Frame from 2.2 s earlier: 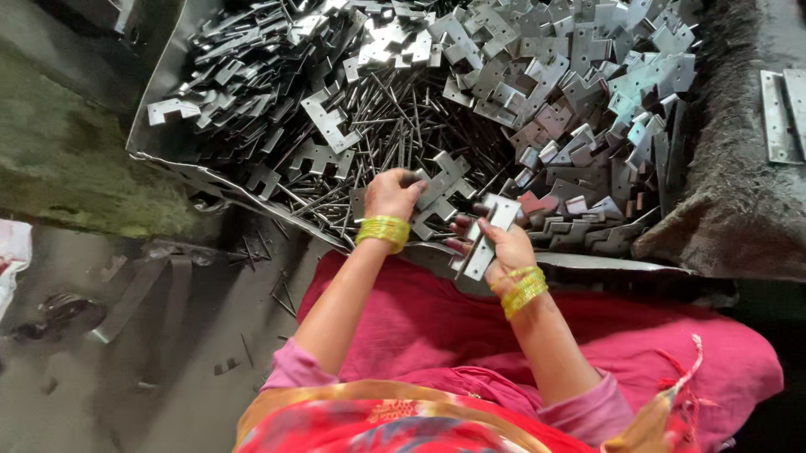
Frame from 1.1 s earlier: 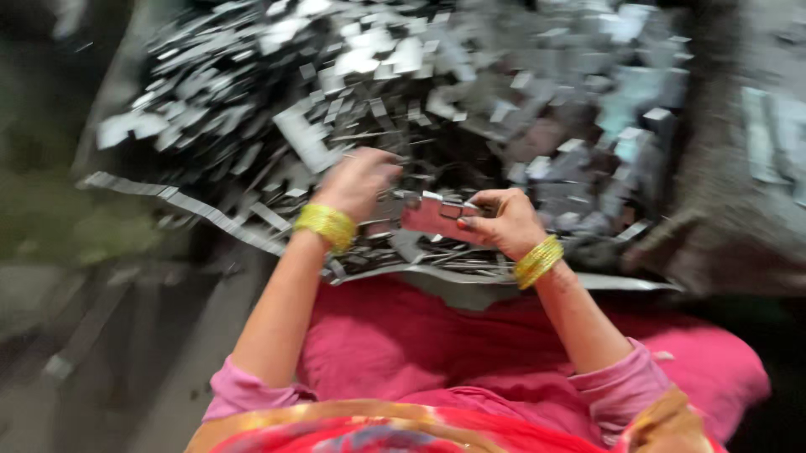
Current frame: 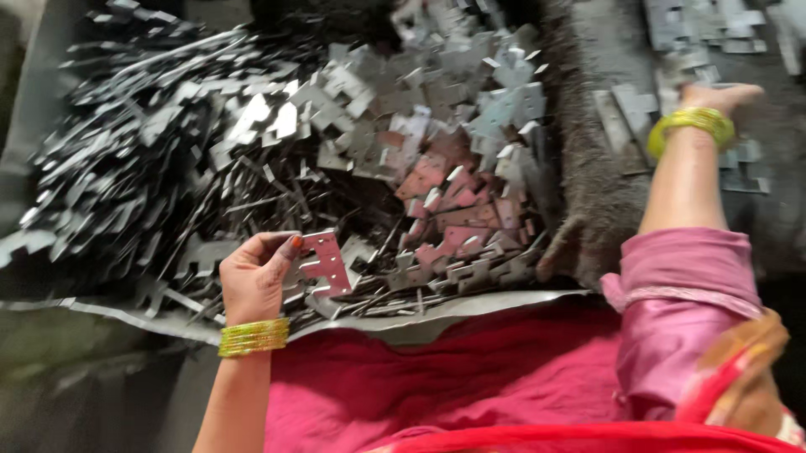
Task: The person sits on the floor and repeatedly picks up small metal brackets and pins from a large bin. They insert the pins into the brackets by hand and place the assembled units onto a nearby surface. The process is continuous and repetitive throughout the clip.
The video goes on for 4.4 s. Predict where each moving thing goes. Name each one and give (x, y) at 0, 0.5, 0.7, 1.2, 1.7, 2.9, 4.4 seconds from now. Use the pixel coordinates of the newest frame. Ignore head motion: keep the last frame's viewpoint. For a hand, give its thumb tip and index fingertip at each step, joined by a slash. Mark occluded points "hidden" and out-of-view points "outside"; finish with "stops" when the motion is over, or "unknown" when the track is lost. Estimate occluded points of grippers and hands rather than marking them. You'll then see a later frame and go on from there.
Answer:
steel hinge leaf: (322, 262) (386, 281) (369, 216) (405, 195) (512, 251) (401, 292) hidden
steel hinge leaf: (354, 254) (354, 254) (354, 254) (354, 254) (354, 254) (354, 254) (414, 234)
steel pin: hidden hidden hidden (382, 218) (491, 244) hidden hidden
left hand: (299, 236)/(300, 231) (342, 246)/(346, 244) (288, 265)/(284, 253) (367, 228)/(366, 225) (386, 190)/(380, 180) (378, 294)/(384, 281) (406, 273)/(390, 259)
right hand: (682, 90)/(720, 101) (378, 282)/(374, 272) (351, 234)/(356, 233) (433, 211)/(434, 208) (512, 229)/(505, 218) (425, 301)/(412, 269) (465, 234)/(445, 231)

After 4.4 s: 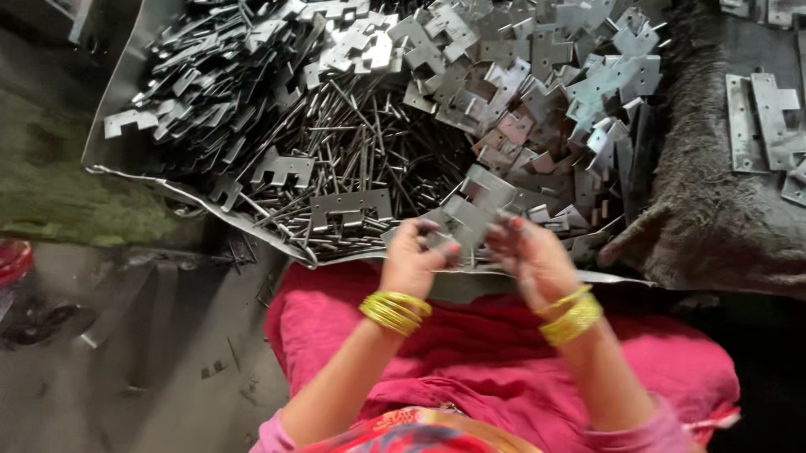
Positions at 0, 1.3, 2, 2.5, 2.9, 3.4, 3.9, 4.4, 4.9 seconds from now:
steel hinge leaf: (471, 209) (533, 209) (408, 254) (387, 284) (510, 278) (755, 87) hidden hidden hidden
steel hinge leaf with bent tabs: hidden (431, 218) (407, 255) (399, 274) (523, 262) (779, 80) hidden hidden hidden
steel hinge leaf: (350, 209) (350, 209) (350, 209) (350, 209) (362, 218) (376, 230) (452, 209) (378, 169) (688, 197)
left hand: (453, 245)/(439, 229) (432, 228)/(431, 224) (388, 252)/(376, 228) (372, 282)/(386, 262) (365, 209)/(364, 208) (364, 240)/(358, 220) (430, 242)/(424, 221) (333, 273)/(330, 261) (481, 176)/(461, 178)
right hand: (523, 220)/(501, 213) (547, 176)/(535, 176) (421, 242)/(418, 231) (418, 292)/(416, 264) (520, 285)/(522, 267) (759, 90)/outside (474, 212)/(461, 207) (394, 173)/(394, 173) (642, 191)/(639, 188)

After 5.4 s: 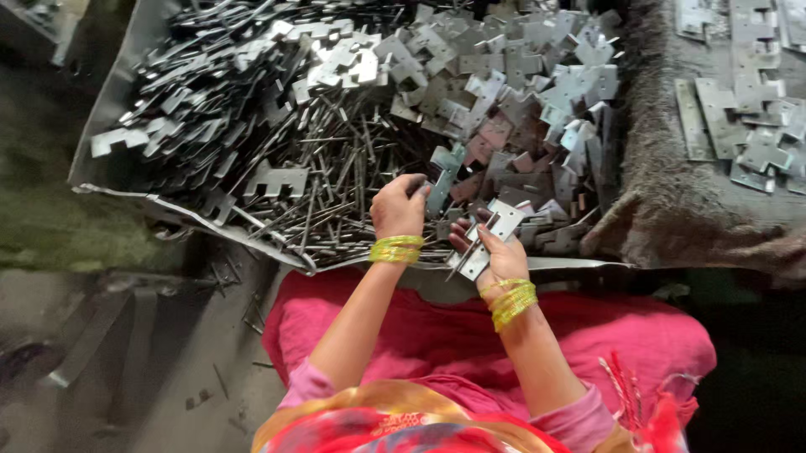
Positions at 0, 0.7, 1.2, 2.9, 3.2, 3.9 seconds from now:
steel hinge leaf: (491, 239) (321, 219) (372, 234) hidden hidden hidden
steel hinge leaf with bent tabs: (443, 177) (349, 220) (400, 226) hidden hidden hidden
steel hinge leaf: (276, 179) (276, 179) hidden (455, 193) (439, 199) (418, 221)
steel pin: (470, 252) (345, 210) hidden hidden hidden hidden
left hand: (425, 190)/(418, 180) (338, 237)/(343, 225) (332, 192)/(310, 190) (437, 239)/(448, 217) (378, 307)/(390, 282) (382, 201)/(385, 188)
right hand: (484, 224)/(480, 214) (353, 203)/(368, 176) (401, 254)/(405, 247) (597, 183)/(560, 193) (430, 182)/(421, 176) (437, 212)/(440, 211)

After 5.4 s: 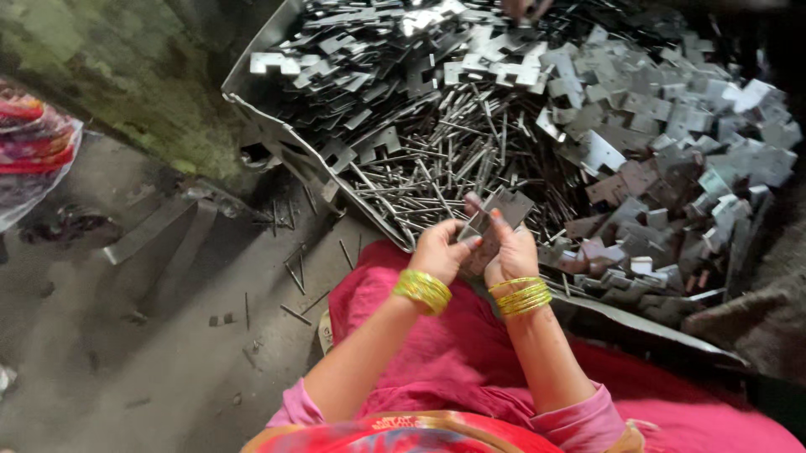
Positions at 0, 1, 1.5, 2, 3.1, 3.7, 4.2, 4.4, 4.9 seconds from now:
steel hinge leaf: (499, 224) outside hidden hidden hidden hidden hidden hidden hidden
steel hinge leaf with bent tabs: (481, 233) outside hidden hidden hidden hidden hidden hidden hidden
steel hinge leaf: hidden hidden (578, 273) hidden (589, 236) (585, 233) (582, 231) (579, 257) (567, 248)
steel hinge leaf with bent tabs: hidden hidden hidden hidden (525, 232) (391, 202) (503, 223) (566, 233) (558, 244)
steel pin: hidden hidden hidden hidden (553, 228) (557, 221) (560, 215) (544, 245) (534, 233)
left hand: (481, 237)/(479, 226) (415, 115)/(416, 107) (508, 286)/(534, 275) (459, 237)/(467, 224) (473, 226)/(470, 210) (356, 205)/(352, 195) (444, 217)/(444, 205) (500, 219)/(503, 207) (523, 257)/(522, 249)
right hand: (501, 208)/(491, 199) outside (566, 226)/(539, 212) (520, 174)/(534, 178) (590, 200)/(585, 198) (541, 181)/(548, 185) (558, 212)/(554, 209) (582, 225)/(561, 215) (558, 223)/(552, 211)

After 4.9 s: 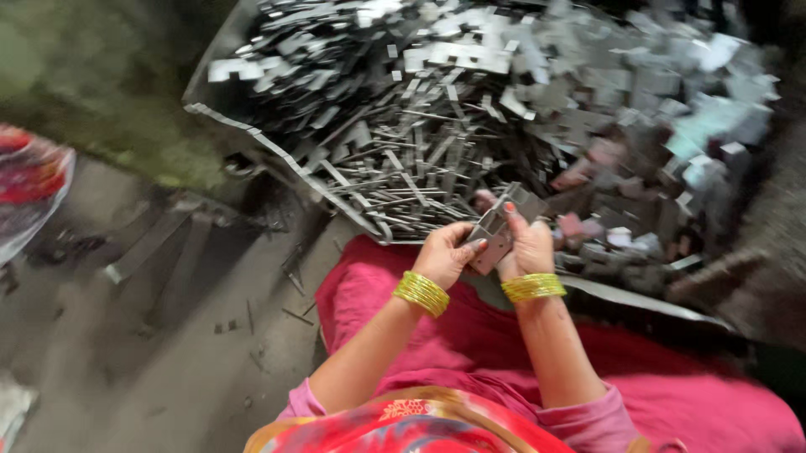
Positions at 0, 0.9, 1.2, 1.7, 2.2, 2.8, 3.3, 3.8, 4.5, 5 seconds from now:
steel hinge leaf: (508, 226) outside outside outside outside hidden hidden hidden hidden hidden
steel hinge leaf with bent tabs: (491, 224) outside outside outside outside hidden hidden hidden hidden hidden
steel hinge leaf: hidden hidden (462, 131) (562, 151) (652, 169) (574, 247) (501, 228) (479, 223) (415, 179) (479, 217)
steel hinge leaf with bent tabs: hidden hidden hidden hidden hidden (483, 228) (483, 228) (453, 212) (333, 187) (462, 198)
steel pin: hidden hidden hidden hidden (556, 186) (573, 238) hidden hidden hidden hidden
left hand: (482, 240)/(482, 232) (374, 134)/(359, 127) (465, 165)/(466, 154) (396, 261)/(399, 246) (544, 219)/(544, 204) (463, 223)/(463, 203) (468, 251)/(457, 222) (439, 227)/(432, 219) (319, 205)/(317, 200) (442, 209)/(438, 191)
right hand: (512, 201)/(507, 189) outside (702, 183)/(658, 193) (449, 164)/(459, 171) (618, 175)/(629, 180) (573, 232)/(570, 221) (480, 217)/(471, 212) (487, 192)/(466, 191) (413, 177)/(413, 177) (498, 179)/(468, 181)

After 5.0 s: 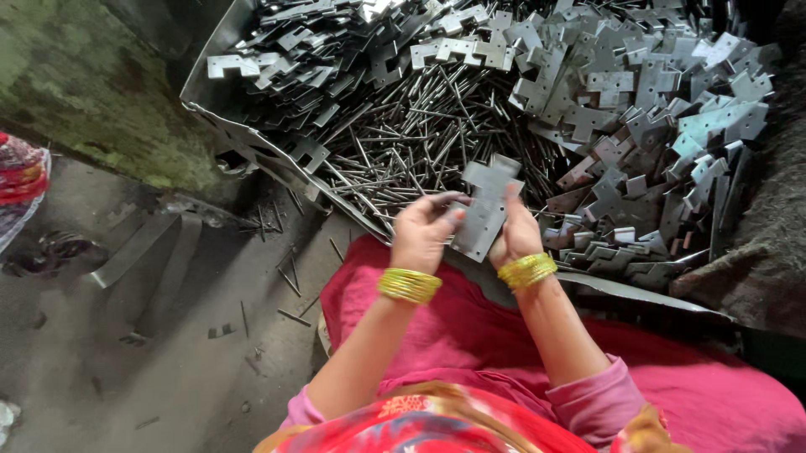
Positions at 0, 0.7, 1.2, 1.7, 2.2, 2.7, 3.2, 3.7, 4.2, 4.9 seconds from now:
steel hinge leaf: (495, 220) (465, 200) (515, 235) (710, 223) outside hidden hidden hidden hidden hidden
steel hinge leaf with bent tabs: (480, 201) (454, 203) (507, 228) (707, 214) outside hidden hidden hidden hidden hidden
handful of steel hinge leaves: hidden hidden hidden hidden hidden (312, 93) (284, 70) (444, 156) (442, 154) hidden
left hand: (461, 212)/(457, 193) (449, 230)/(426, 203) (486, 238)/(492, 230) (541, 216)/(529, 187) (533, 238)/(536, 216) (357, 117)/(344, 94) (303, 80)/(299, 54) (476, 176)/(470, 151) (325, 115)/(323, 118) (450, 167)/(448, 161)
right hand: (517, 182)/(484, 184) (466, 185)/(453, 183) (552, 215)/(566, 193) (725, 261)/(731, 248) outside (530, 238)/(553, 221) (535, 243)/(555, 229) (540, 242)/(560, 235) (550, 239)/(566, 239) (548, 207)/(554, 203)

